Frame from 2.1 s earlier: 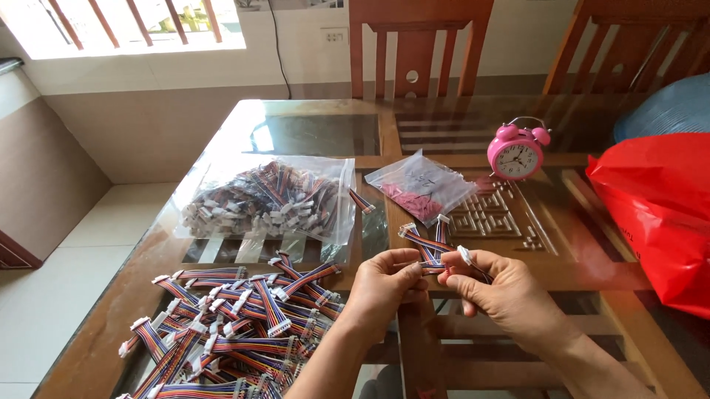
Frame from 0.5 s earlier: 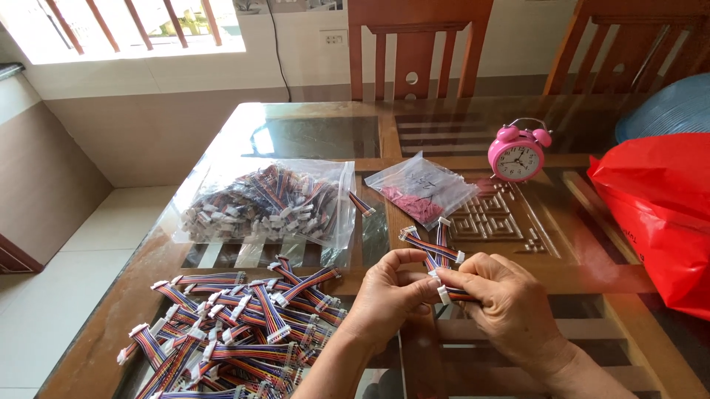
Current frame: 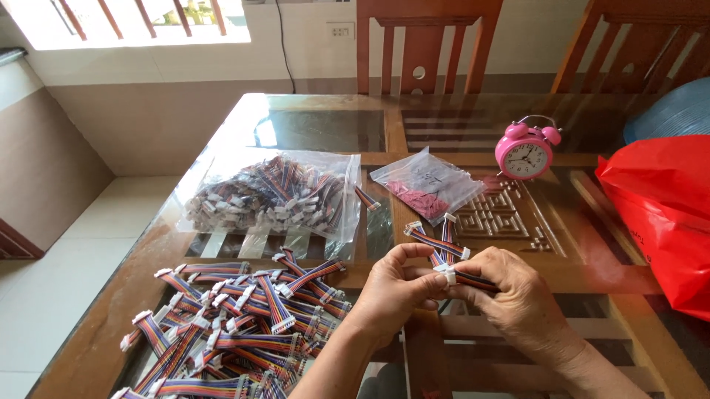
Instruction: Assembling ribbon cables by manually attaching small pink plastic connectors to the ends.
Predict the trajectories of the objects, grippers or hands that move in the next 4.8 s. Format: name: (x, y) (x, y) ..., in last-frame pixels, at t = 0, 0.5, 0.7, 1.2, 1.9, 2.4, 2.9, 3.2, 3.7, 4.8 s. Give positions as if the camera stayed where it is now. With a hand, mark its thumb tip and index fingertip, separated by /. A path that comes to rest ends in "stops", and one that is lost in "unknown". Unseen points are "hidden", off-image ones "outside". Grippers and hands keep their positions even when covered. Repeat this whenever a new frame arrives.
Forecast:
multicolored ribbon cable with white plugs: (453, 277) (456, 280) (456, 281) (459, 277) (466, 273) (464, 278) (462, 281) (463, 280) (462, 273) (459, 281)
dark ribbon cable with thick white plug: (470, 280) (475, 282) (474, 283) (475, 279) (508, 278) hidden hidden hidden (496, 265) (475, 289)
right hand: (450, 291)/(452, 271) (454, 292)/(450, 279) (453, 293)/(454, 284) (451, 287)/(446, 272) (500, 243)/(488, 251) (455, 289)/(448, 264) (450, 291)/(443, 272) (448, 289)/(443, 272) (489, 265)/(479, 257) (452, 289)/(448, 271)

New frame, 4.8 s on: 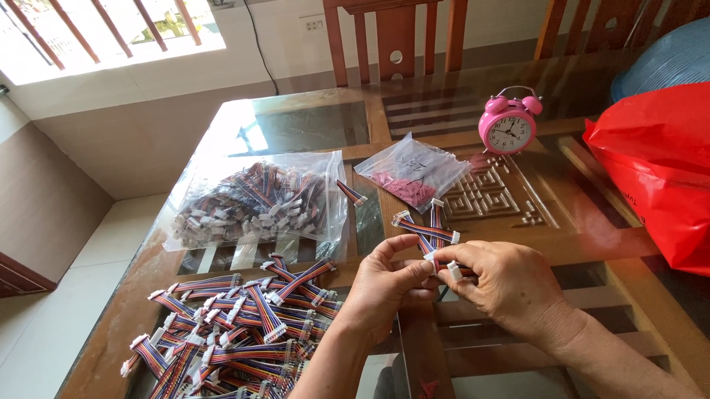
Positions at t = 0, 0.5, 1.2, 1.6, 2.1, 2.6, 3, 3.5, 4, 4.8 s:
multicolored ribbon cable with white plugs: (447, 267) (449, 270) (450, 269) (450, 274) (449, 273) (448, 269) (443, 261) (448, 268) (446, 271) (310, 252)
dark ribbon cable with thick white plug: (464, 273) (465, 274) (467, 271) (467, 276) (465, 274) (469, 268) (463, 259) (463, 268) (463, 271) (463, 228)
left hand: (431, 262)/(418, 244) (435, 268)/(420, 245) (432, 264)/(420, 243) (439, 273)/(423, 247) (438, 272)/(423, 245) (433, 268)/(418, 243) (428, 262)/(415, 238) (434, 267)/(423, 241) (439, 269)/(428, 240) (290, 242)/(300, 231)
right hand: (441, 276)/(435, 258) (446, 278)/(437, 262) (448, 279)/(440, 263) (450, 283)/(439, 272) (448, 280)/(437, 269) (437, 281)/(428, 261) (457, 262)/(444, 263) (453, 271)/(453, 272) (451, 274)/(452, 274) (449, 239)/(449, 227)

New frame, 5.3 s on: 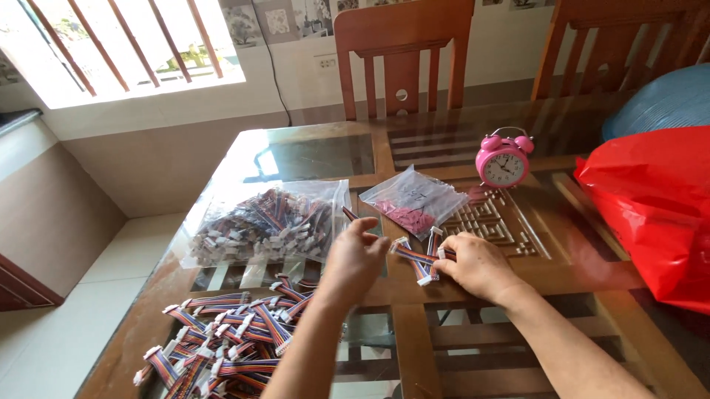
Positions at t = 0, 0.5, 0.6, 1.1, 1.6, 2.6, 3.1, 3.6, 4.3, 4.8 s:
dark ribbon cable with thick white plug: (447, 254) (475, 239) (478, 230) (469, 231) (469, 230) (439, 373) (435, 364) (432, 337) (443, 254) (440, 257)
multicolored ribbon cable with white plugs: (417, 255) (431, 247) (430, 247) (408, 238) (436, 238) (415, 252) (417, 256) (418, 255) (415, 250) (427, 247)
left hand: (391, 244)/(379, 222) (405, 247)/(408, 240) (400, 249)/(405, 244) (387, 249)/(393, 248) (429, 270)/(424, 260) (390, 247)/(397, 248) (392, 248)/(397, 248) (394, 248)/(400, 248) (398, 252)/(402, 248) (403, 254)/(407, 249)
right hand: (436, 264)/(439, 256) (457, 251)/(454, 244) (461, 242)/(461, 236) (443, 241)/(440, 230) (447, 227)/(443, 232) outside/(447, 385) (426, 393)/(437, 377) (431, 348)/(434, 349) (416, 261)/(417, 248) (417, 267)/(418, 249)

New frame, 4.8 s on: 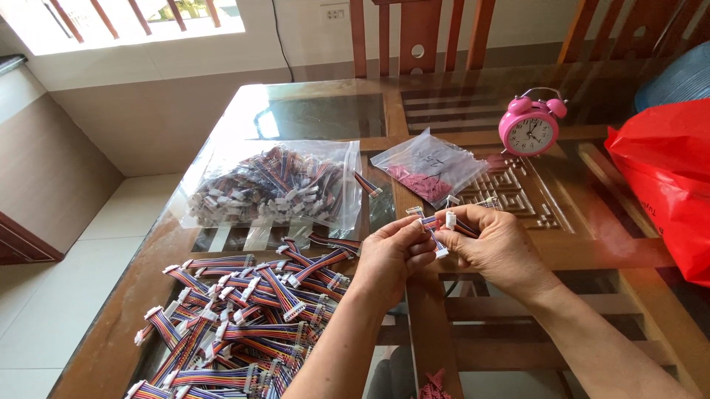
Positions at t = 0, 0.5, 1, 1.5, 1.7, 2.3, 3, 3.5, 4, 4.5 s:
multicolored ribbon cable with white plugs: (457, 214) (458, 214) (448, 228) (448, 230) (447, 229) stops
left hand: (420, 222)/(423, 217) (419, 225)/(424, 216) (431, 228)/(434, 220) (436, 229)/(439, 226) (435, 229)/(440, 228) (432, 228)/(438, 230) stops

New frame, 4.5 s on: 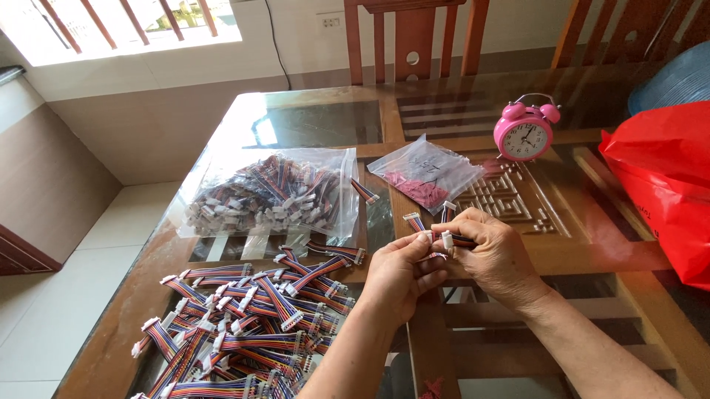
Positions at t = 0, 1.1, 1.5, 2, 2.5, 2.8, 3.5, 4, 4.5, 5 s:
dark ribbon cable with thick white plug: (459, 241) (456, 244) (458, 243) (461, 244) (456, 243) (465, 235) (466, 237) (465, 243) (467, 239) (474, 232)
multicolored ribbon cable with white plugs: (439, 236) (440, 238) (438, 236) (441, 238) (439, 237) (441, 233) (446, 231) (446, 234) (446, 233) (451, 247)
left hand: (427, 232)/(436, 235) (428, 236)/(435, 234) (425, 234)/(434, 232) (429, 236)/(436, 234) (429, 236)/(436, 232) (426, 239)/(431, 229) (435, 235)/(444, 235) (436, 234)/(444, 236) (441, 238)/(447, 242) (449, 241)/(452, 249)
right hand: (437, 243)/(430, 229) (441, 248)/(427, 235) (441, 243)/(431, 231) (442, 246)/(432, 238) (445, 247)/(430, 233) (445, 234)/(438, 223) (436, 240)/(433, 222) (435, 246)/(429, 226) (437, 246)/(434, 225) (448, 229)/(445, 233)

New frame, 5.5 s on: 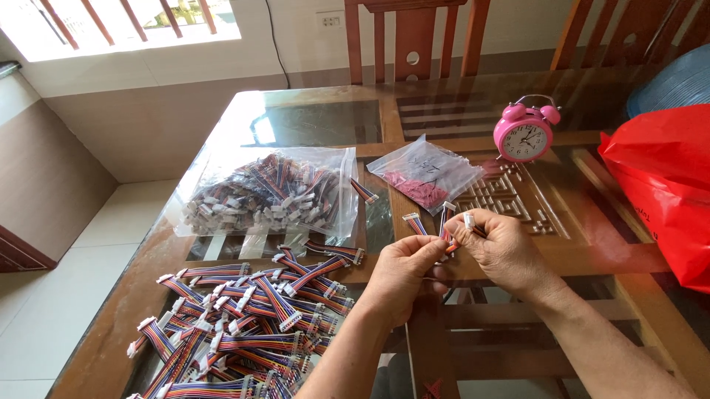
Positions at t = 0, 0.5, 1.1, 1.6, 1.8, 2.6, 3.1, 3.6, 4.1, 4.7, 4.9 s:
dark ribbon cable with thick white plug: (476, 227) (463, 238) (465, 244) (494, 228) (479, 238) (457, 244) (466, 244) (467, 239) (456, 245) (460, 244) (462, 245)
multicolored ribbon cable with white plugs: (450, 244) (443, 226) (446, 223) (443, 220) (442, 219) (452, 229) (447, 233) (445, 233) stops
left hand: (446, 241)/(450, 246) (437, 237)/(439, 238) (435, 241)/(442, 238) (435, 243)/(439, 231) (437, 253)/(431, 231) (428, 238)/(422, 224) (435, 238)/(432, 230) (430, 237)/(433, 227) (426, 238)/(428, 229) (429, 239)/(430, 230) (430, 241)/(430, 231)
right hand: (449, 220)/(446, 230) (434, 244)/(432, 220) (431, 250)/(429, 228) (458, 237)/(457, 214) (455, 241)/(443, 220) (442, 252)/(440, 232) (446, 248)/(438, 227) (440, 246)/(434, 228) (436, 252)/(431, 227) stops

